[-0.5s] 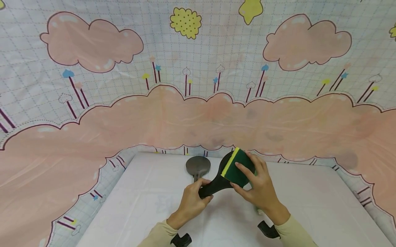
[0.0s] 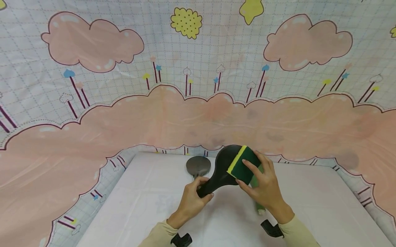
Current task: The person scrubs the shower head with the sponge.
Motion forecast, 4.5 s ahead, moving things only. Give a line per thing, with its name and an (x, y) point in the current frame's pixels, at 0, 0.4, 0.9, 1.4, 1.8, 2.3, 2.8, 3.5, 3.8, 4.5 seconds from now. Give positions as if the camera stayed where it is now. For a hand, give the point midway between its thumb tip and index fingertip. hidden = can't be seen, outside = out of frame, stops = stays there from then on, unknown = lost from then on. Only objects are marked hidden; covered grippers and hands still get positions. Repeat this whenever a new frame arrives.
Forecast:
black shower head: (222, 172) (220, 168) (219, 167) (219, 164) (219, 165) (218, 166) (218, 167) (216, 167) (217, 169) (218, 172)
yellow and green sponge: (244, 165) (241, 167) (238, 171) (248, 165) (248, 166) (240, 170) (247, 166) (240, 175) (246, 171) (251, 173)
left hand: (208, 188) (210, 184) (210, 182) (209, 181) (210, 181) (208, 181) (207, 183) (203, 179) (203, 180) (202, 183)
right hand: (236, 171) (233, 174) (230, 179) (241, 171) (240, 172) (232, 179) (241, 174) (234, 183) (240, 178) (245, 180)

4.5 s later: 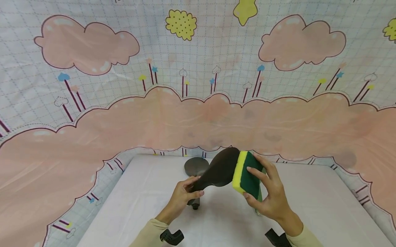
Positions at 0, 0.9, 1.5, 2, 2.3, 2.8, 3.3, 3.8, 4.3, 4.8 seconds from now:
black shower head: (216, 173) (217, 180) (217, 181) (217, 182) (216, 177) (215, 176) (216, 175) (217, 176) (219, 176) (221, 179)
yellow and green sponge: (248, 174) (254, 170) (253, 171) (253, 169) (251, 166) (250, 165) (252, 161) (250, 159) (248, 160) (239, 163)
left hand: (200, 184) (198, 189) (197, 189) (198, 191) (199, 188) (201, 187) (205, 187) (209, 192) (210, 190) (216, 188)
right hand: (242, 180) (252, 170) (252, 171) (253, 166) (250, 166) (245, 170) (247, 167) (243, 166) (240, 168) (230, 171)

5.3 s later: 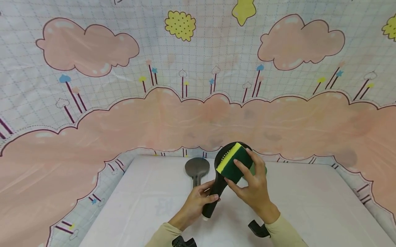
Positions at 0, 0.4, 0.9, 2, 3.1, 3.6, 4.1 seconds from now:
black shower head: (220, 179) (222, 176) (222, 175) (221, 168) (221, 173) (223, 175) (223, 179)
yellow and green sponge: (235, 163) (243, 159) (248, 160) (239, 171) (239, 167) (242, 163) (236, 168)
right hand: (227, 170) (235, 165) (239, 166) (231, 178) (231, 174) (233, 170) (228, 175)

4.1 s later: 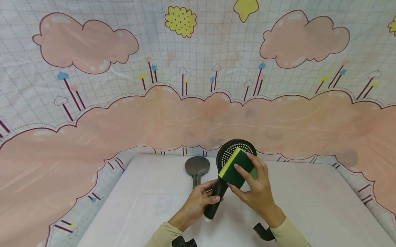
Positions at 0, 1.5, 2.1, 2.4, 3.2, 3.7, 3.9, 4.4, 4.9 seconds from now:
black shower head: (223, 178) (224, 181) (221, 171) (221, 168) (221, 164) (220, 163) stops
yellow and green sponge: (236, 167) (237, 167) (239, 169) (235, 174) (227, 188) (223, 193) (224, 192) (228, 186) (226, 189)
left hand: (218, 188) (219, 189) (216, 183) (215, 181) (212, 178) stops
right hand: (228, 175) (227, 174) (230, 177) (227, 182) (218, 196) (215, 202) (216, 200) (220, 194) (218, 199)

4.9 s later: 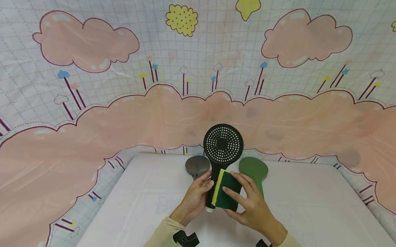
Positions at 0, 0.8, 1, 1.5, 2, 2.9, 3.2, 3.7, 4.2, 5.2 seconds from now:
black shower head: (220, 161) (217, 162) (215, 162) (216, 163) (216, 163) (220, 171) (219, 171) (219, 171) (219, 173) (221, 174)
yellow and green sponge: (226, 189) (224, 194) (223, 196) (226, 190) (225, 191) (231, 186) (233, 184) (235, 180) (244, 174) (236, 177)
left hand: (212, 175) (213, 174) (214, 175) (214, 176) (213, 176) (215, 181) (213, 182) (213, 185) (210, 187) (213, 186)
right hand: (219, 199) (216, 203) (215, 205) (219, 199) (218, 200) (224, 194) (226, 193) (229, 189) (237, 183) (230, 187)

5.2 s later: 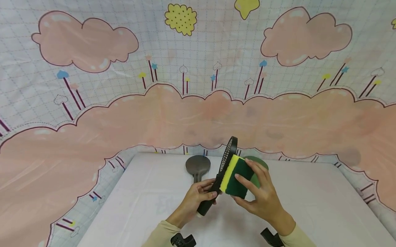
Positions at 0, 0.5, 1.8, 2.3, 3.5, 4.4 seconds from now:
black shower head: (222, 173) (223, 173) (219, 166) (216, 163) (216, 164) (219, 169)
yellow and green sponge: (237, 176) (241, 170) (229, 183) (224, 191) (226, 192) (231, 180)
left hand: (214, 185) (215, 186) (214, 179) (214, 176) (212, 177) (214, 183)
right hand: (231, 185) (235, 179) (223, 191) (217, 200) (219, 201) (224, 189)

